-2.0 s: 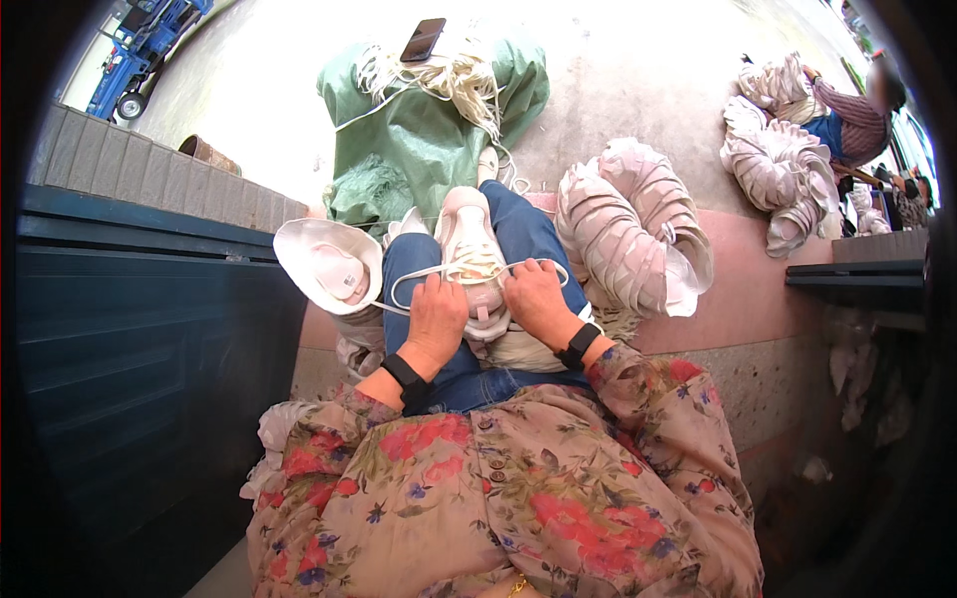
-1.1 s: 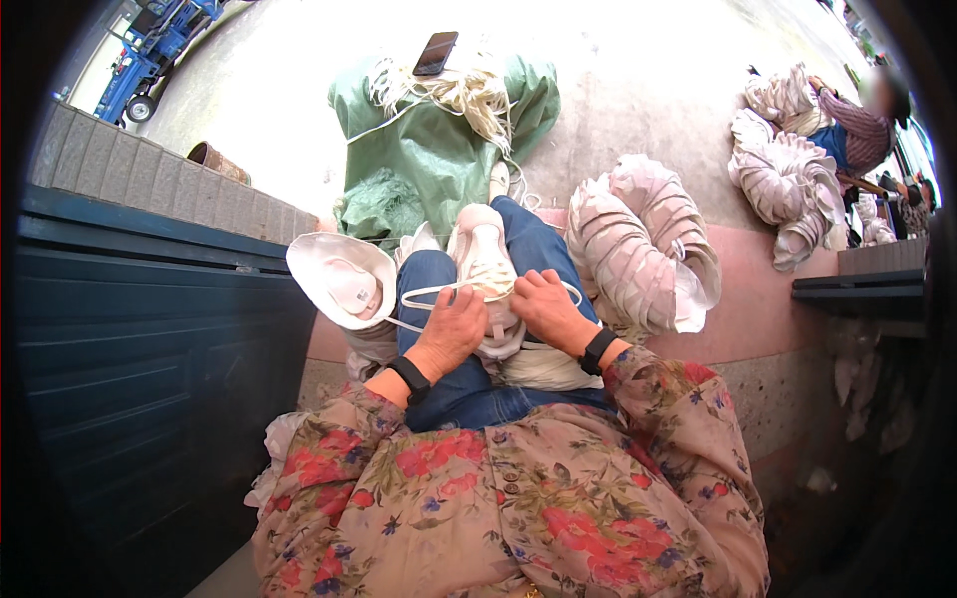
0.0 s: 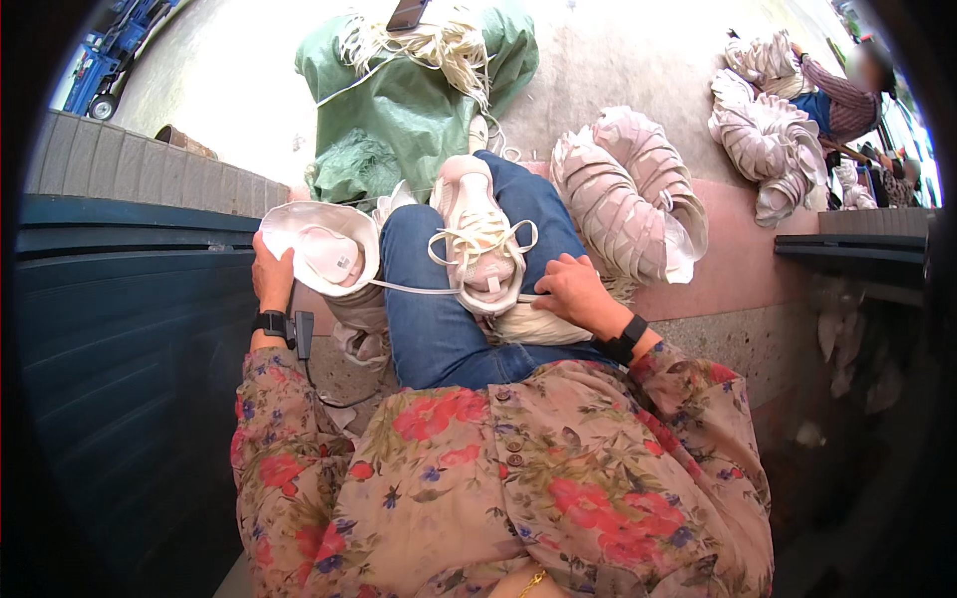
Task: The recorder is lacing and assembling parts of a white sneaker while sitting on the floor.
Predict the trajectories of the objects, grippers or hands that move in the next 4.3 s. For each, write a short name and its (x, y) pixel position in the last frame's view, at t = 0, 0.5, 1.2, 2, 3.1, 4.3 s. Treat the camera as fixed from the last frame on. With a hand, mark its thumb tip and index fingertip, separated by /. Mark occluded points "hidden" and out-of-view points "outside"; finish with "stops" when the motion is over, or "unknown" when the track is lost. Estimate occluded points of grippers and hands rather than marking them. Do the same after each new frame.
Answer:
white sneaker upper: (320, 247) (306, 248) (358, 249) (356, 239) (478, 243) (462, 237)
stack of white sneaker uppers: (356, 314) (349, 317) (289, 266) (279, 266) (321, 317) (321, 317)
left hand: (287, 249)/(262, 234) (253, 252)/(233, 215) (341, 228)/(314, 182) (361, 244)/(323, 189) (472, 321)/(476, 290) (472, 310)/(476, 288)
right hand: (541, 299)/(545, 295) (549, 295)/(556, 292) (557, 333)/(561, 328) (366, 338)/(373, 306) (533, 236)/(533, 252) (491, 256)/(504, 242)

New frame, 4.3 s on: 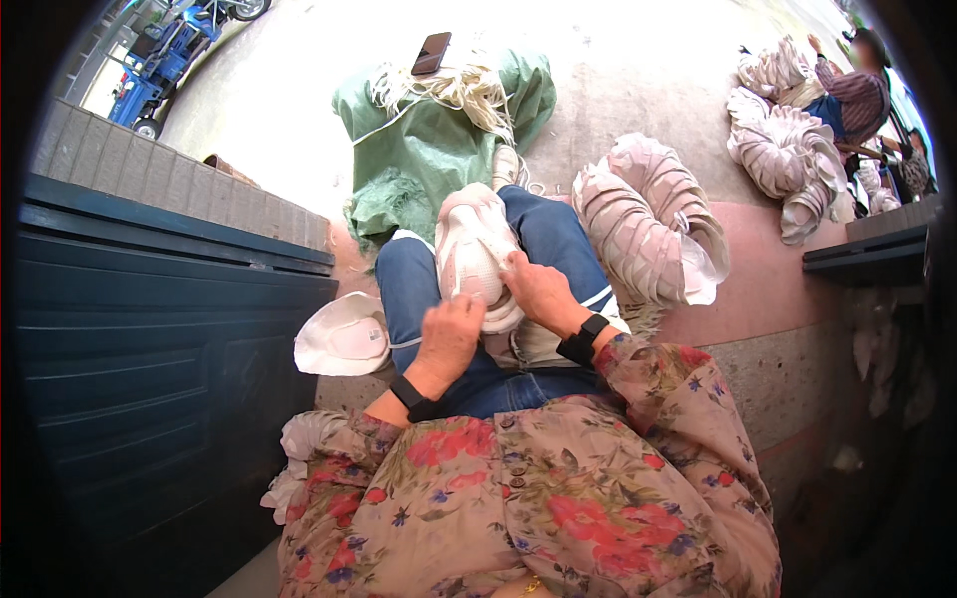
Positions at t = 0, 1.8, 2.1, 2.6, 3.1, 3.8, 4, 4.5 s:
white shoelace: hidden hidden hidden (499, 255) (487, 253) (487, 251) (485, 252) (479, 254)
left hand: (486, 326)/(490, 305) (466, 299)/(453, 301) (469, 299)/(455, 301) (475, 263)/(468, 261) (481, 256)/(472, 260) (479, 253)/(474, 256) (478, 252)/(473, 256) (473, 260)/(465, 254)
right hand: (504, 276)/(518, 264) (502, 290)/(515, 273) (505, 296)/(518, 277) (526, 249)/(519, 248) (498, 250)/(501, 250) (499, 249)/(503, 250) (496, 244)/(498, 251) (493, 245)/(489, 245)

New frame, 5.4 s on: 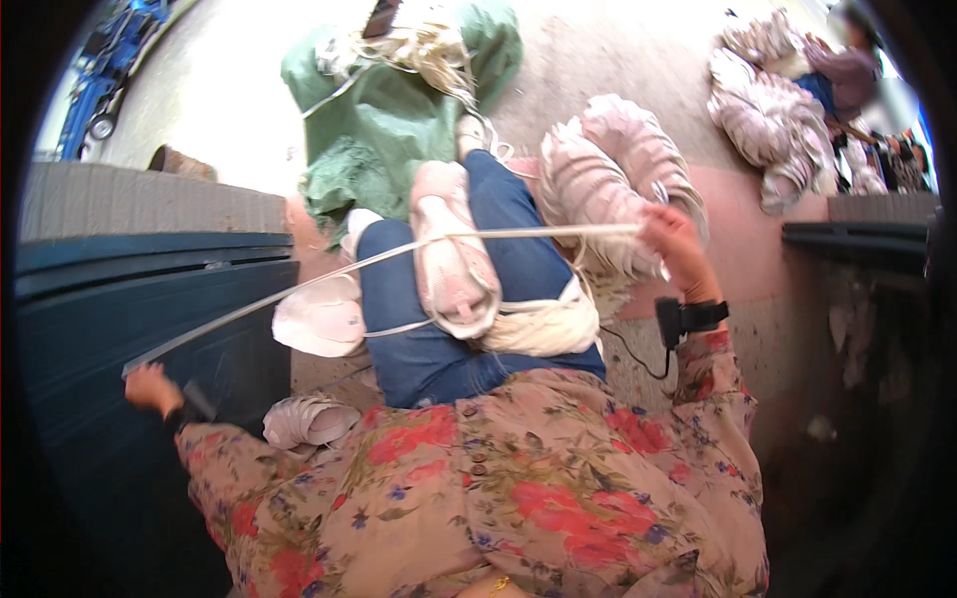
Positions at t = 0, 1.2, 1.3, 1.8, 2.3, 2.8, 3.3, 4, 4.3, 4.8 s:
left hand: (131, 377)/(137, 373) (432, 255)/(436, 254) (439, 252)/(443, 254) (445, 228)/(454, 230) (437, 226)/(441, 224) (452, 245)/(453, 239) (467, 246)/(454, 250) (390, 269)/(398, 256) (415, 258)/(423, 259) (421, 243)/(416, 248)
right hand: (649, 223)/(640, 212) (494, 263)/(491, 260) (488, 263)/(487, 261) (474, 233)/(474, 233) (470, 238)/(470, 235) (472, 243)/(480, 231) (481, 247)/(483, 237) (434, 363)/(426, 359) (439, 244)/(448, 228) (442, 231)/(455, 224)

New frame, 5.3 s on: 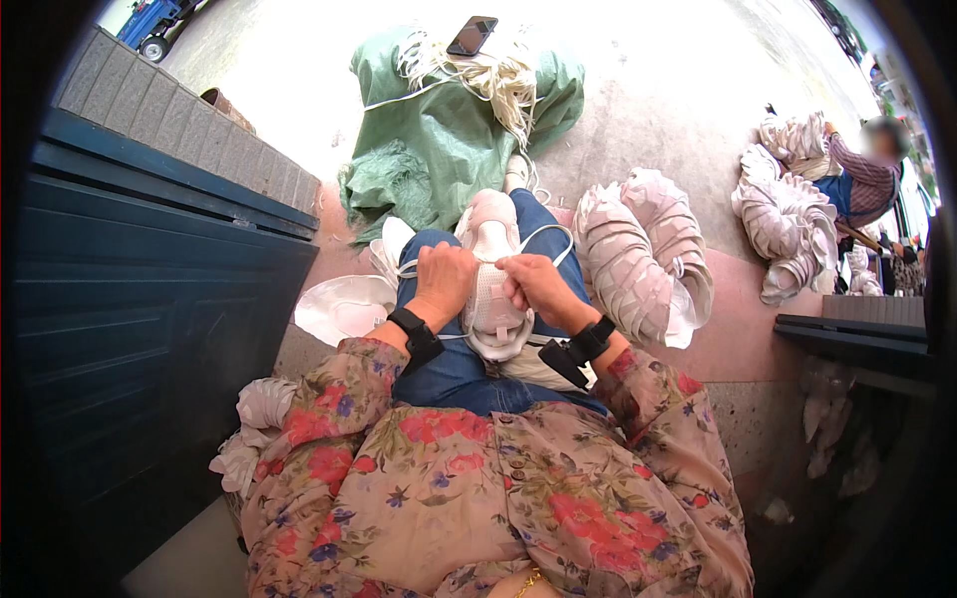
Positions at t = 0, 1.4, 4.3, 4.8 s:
white shoelace: (490, 260) (512, 264) (512, 254) (537, 269)
left hand: (478, 267)/(466, 268) (514, 268)/(517, 265) (470, 260)/(467, 262) (475, 261)/(470, 261)
right hand: (505, 262)/(501, 280) (529, 257)/(517, 264) unknown

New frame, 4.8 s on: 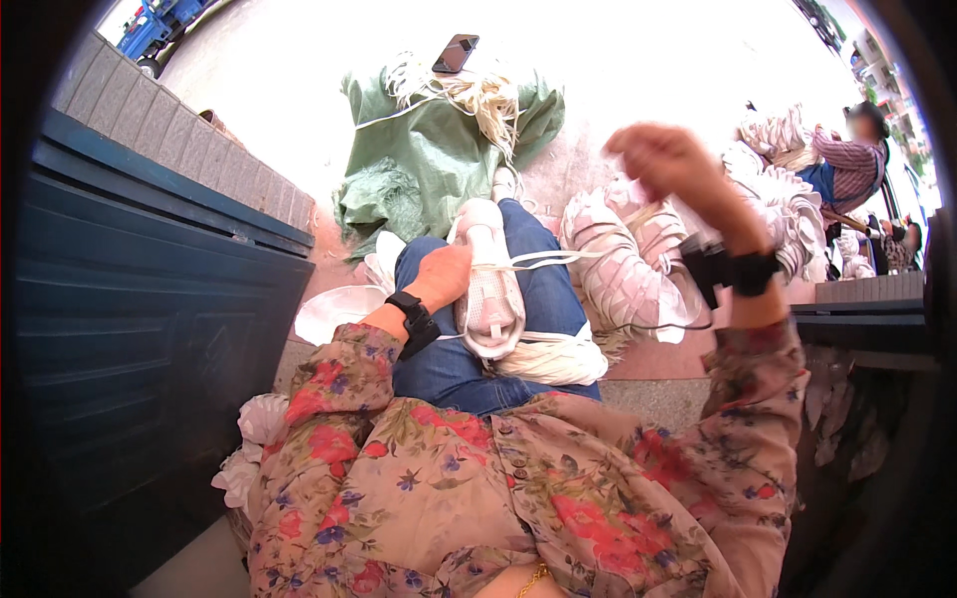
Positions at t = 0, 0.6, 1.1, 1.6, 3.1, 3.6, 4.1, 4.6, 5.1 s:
white shoelace: (523, 262) (480, 265) (488, 274) (509, 244) (481, 275) stops
left hand: (466, 266)/(461, 267) (470, 254)/(466, 259) (469, 263)/(468, 268) (420, 251)/(424, 253) (390, 272)/(394, 272) (452, 281)/(450, 282) (450, 282)/(445, 287) (460, 282)/(455, 282) (459, 291)/(455, 287)
right hand: (621, 149)/(604, 154) (489, 284)/(488, 289) (471, 361)/(466, 357) outside (538, 288)/(536, 289) (516, 278)/(516, 274) (505, 278)/(508, 279) (506, 278)/(507, 279) (518, 285)/(517, 280)

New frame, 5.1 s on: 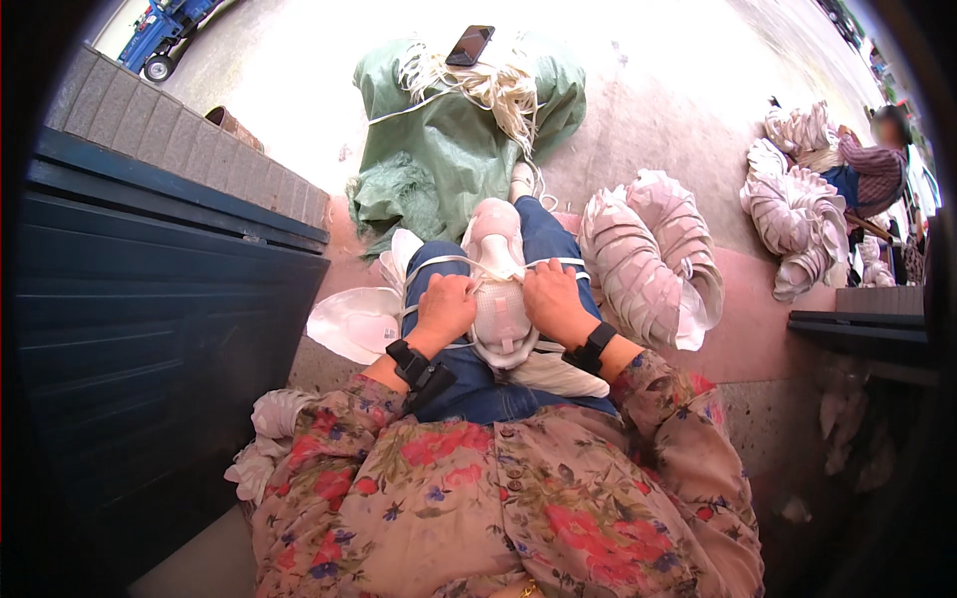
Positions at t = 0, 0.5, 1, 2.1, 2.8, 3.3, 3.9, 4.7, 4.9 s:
white shoelace: (498, 275) (526, 268) (511, 250) (495, 288) (488, 271) (540, 268) (497, 283) stops
left hand: (472, 296)/(469, 292) (513, 271)/(506, 265) (507, 247)/(502, 238) (467, 282)/(461, 283) (456, 267)/(453, 264) (542, 304)/(553, 286) (251, 230)/(253, 237) (465, 289)/(466, 289) (464, 298)/(464, 298)
right hand: (533, 291)/(533, 285) (525, 291)/(519, 283) (516, 291)/(518, 288) (492, 315)/(494, 315) (526, 265)/(526, 278) unknown

